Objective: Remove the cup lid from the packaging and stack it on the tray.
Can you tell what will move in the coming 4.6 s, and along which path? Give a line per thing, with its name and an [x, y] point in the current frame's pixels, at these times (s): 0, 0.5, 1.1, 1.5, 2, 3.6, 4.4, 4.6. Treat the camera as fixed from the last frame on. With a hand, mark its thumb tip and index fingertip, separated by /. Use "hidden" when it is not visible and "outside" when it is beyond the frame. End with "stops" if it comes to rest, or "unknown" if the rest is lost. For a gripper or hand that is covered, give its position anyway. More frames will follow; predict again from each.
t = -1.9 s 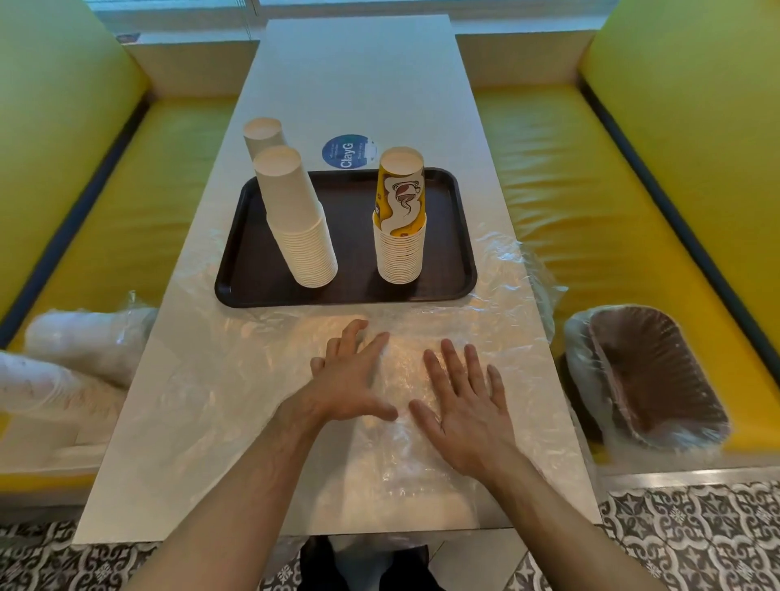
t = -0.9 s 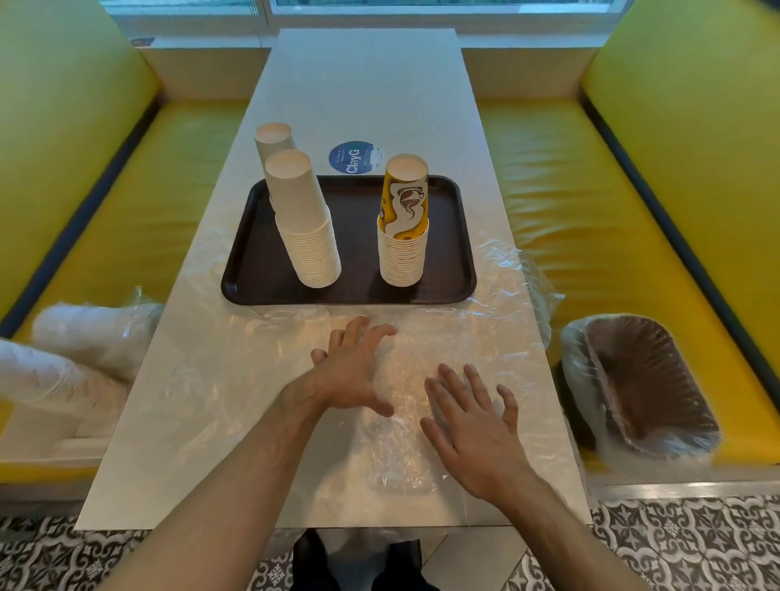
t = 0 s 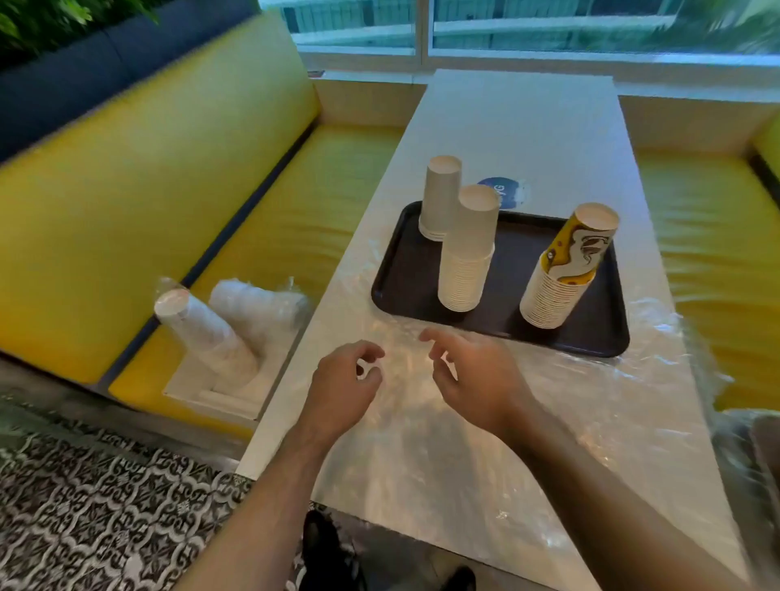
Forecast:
stack of white paper cups in a clear red-printed sleeve: [207, 338] [207, 338] [206, 338] [179, 340] [190, 313] [202, 311] [181, 295] [185, 294]
left hand: [377, 368]/[384, 352] [198, 311]/[187, 282] [182, 314]/[172, 300] [125, 315]/[120, 304] [121, 331]/[129, 318] [215, 337]/[193, 261] [203, 325]/[166, 255] [210, 324]/[179, 256]
right hand: [431, 357]/[415, 330] [245, 326]/[238, 319] [225, 331]/[241, 338] [220, 325]/[237, 347] [212, 284]/[221, 285] [199, 309]/[191, 319] [221, 254]/[232, 235] [216, 257]/[232, 242]

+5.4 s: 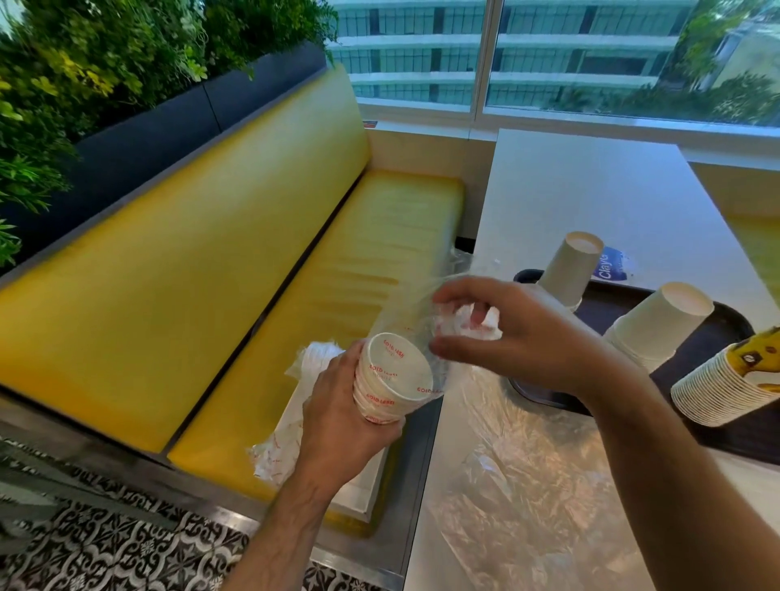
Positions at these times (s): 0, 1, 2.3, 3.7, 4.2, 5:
stack of white paper cups in a clear red-printed sleeve: [385, 388] [462, 319] [658, 376] [627, 374] [617, 374] [659, 364]
left hand: [410, 422]/[366, 340] [521, 350]/[433, 263] [676, 408]/[634, 282] [673, 433]/[619, 326] [643, 453]/[607, 366] [731, 417]/[617, 292]
right hand: [429, 343]/[430, 307] [429, 379]/[469, 296] [678, 412]/[668, 290] [623, 463]/[606, 363] [625, 455]/[617, 340] [662, 395]/[671, 241]

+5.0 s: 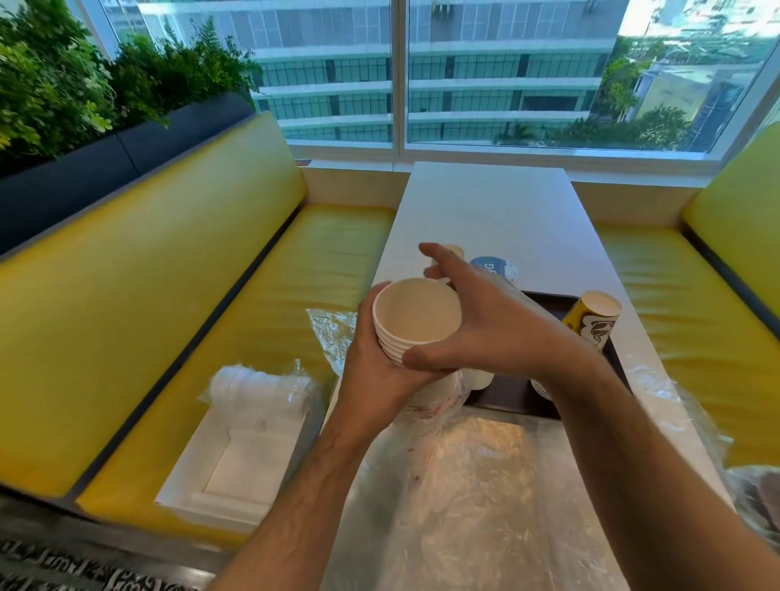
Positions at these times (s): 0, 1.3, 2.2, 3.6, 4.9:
stack of white paper cups in a clear red-printed sleeve: [414, 335] [384, 344] [338, 351] [337, 349] [338, 343]
white paper cups: hidden hidden hidden [288, 203] [450, 323]
left hand: [460, 369]/[396, 283] [416, 413]/[364, 320] [389, 399]/[320, 329] [373, 349]/[321, 294] [372, 358]/[321, 291]
right hand: [402, 356]/[416, 239] [375, 375]/[396, 248] [354, 439]/[363, 333] [360, 203]/[355, 120] [432, 361]/[458, 326]

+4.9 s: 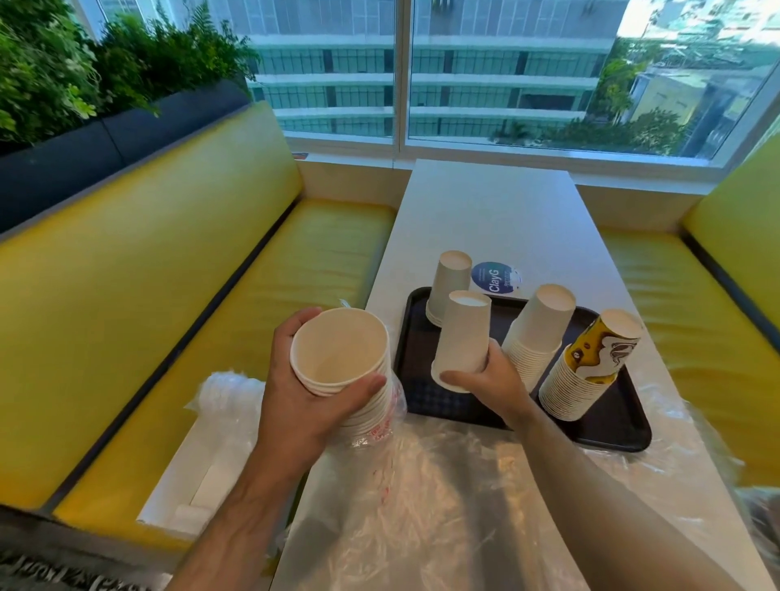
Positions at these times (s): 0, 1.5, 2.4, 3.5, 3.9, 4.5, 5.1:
short stack of white paper cups: [448, 283] [439, 357] [406, 390] stops
white paper cups: [462, 341] [442, 339] [382, 374] [382, 374] [382, 374] hidden hidden
white paper cups: hidden hidden [339, 343] [401, 306] [452, 255] [450, 331] [446, 347]
left hand: [384, 391]/[326, 311] [387, 385]/[328, 311] [395, 390]/[335, 325] stops
right hand: [438, 378]/[466, 340] [415, 381]/[461, 339] [330, 395]/[324, 292] [445, 367]/[411, 269] [434, 311]/[471, 235] [430, 370]/[465, 319] [427, 384]/[462, 336]

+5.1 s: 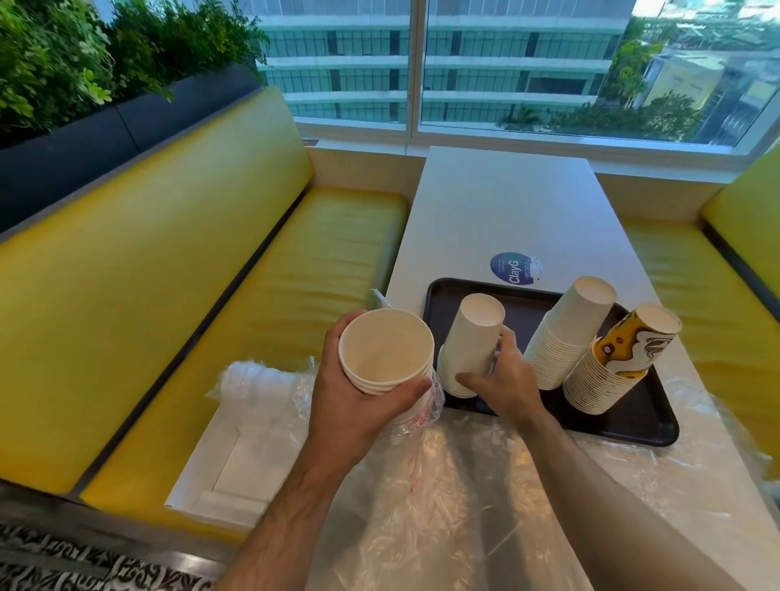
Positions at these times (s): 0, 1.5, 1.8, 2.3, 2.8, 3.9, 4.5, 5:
stack of white paper cups in a clear red-printed sleeve: [389, 366] [378, 388] [383, 392] [384, 380] [390, 374] [390, 370] [394, 369] [382, 379]
white paper cups: [472, 340] [462, 371] [462, 371] [462, 371] [462, 371] hidden hidden hidden
white paper cups: hidden [367, 375] [378, 341] [442, 342] [487, 279] [473, 332] [448, 371] [448, 371]
left hand: [431, 389]/[370, 314] [427, 403]/[370, 326] [417, 396]/[373, 326] [421, 398]/[367, 325] [422, 398]/[371, 325] [424, 395]/[375, 326] [432, 409]/[383, 338] [429, 411]/[378, 335]
right hand: [453, 377]/[488, 329] [361, 401]/[397, 273] [391, 326]/[444, 227] [502, 375]/[487, 273] [468, 341]/[501, 266] [453, 373]/[488, 330] [435, 312]/[443, 283] [375, 403]/[379, 285]

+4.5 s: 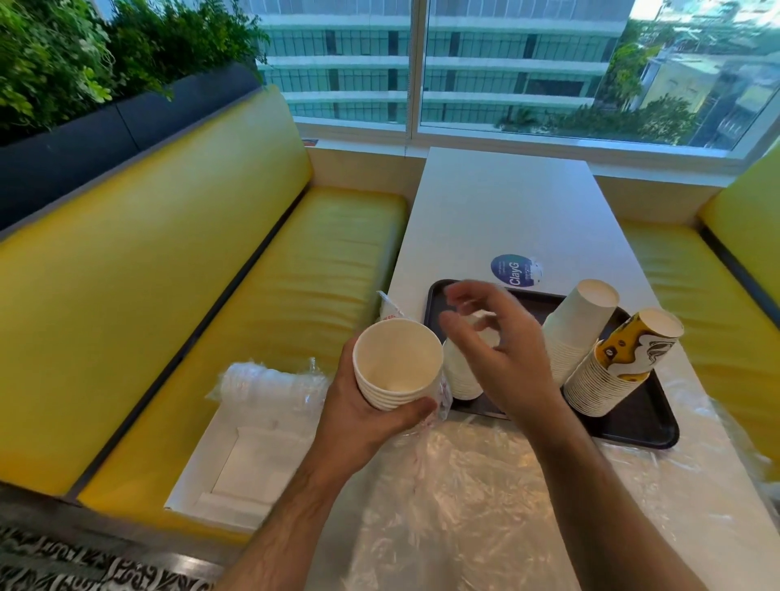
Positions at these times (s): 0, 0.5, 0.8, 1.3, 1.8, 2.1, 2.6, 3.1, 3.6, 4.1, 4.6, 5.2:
stack of white paper cups in a clear red-printed sleeve: [399, 372] [388, 381] [391, 397] [390, 384] [397, 377] [398, 376] [398, 375] [398, 375] [399, 378] [393, 385] [384, 400] [390, 403]
white paper cups: hidden [376, 366] [386, 339] [456, 348] [494, 282] [502, 272] [481, 329] [479, 331] [471, 326] stops
white paper cups: hidden hidden hidden hidden hidden hidden hidden hidden hidden [398, 364] [405, 355] [434, 342]
right hand: [441, 315]/[449, 285] [381, 406]/[385, 288] [406, 334]/[433, 230] [517, 385]/[502, 298] [475, 344]/[511, 262] [470, 318]/[515, 263] [459, 368]/[492, 320] [457, 373]/[490, 323] [452, 343]/[476, 301] [384, 409]/[417, 302] [375, 405]/[427, 294] [440, 357]/[482, 236]

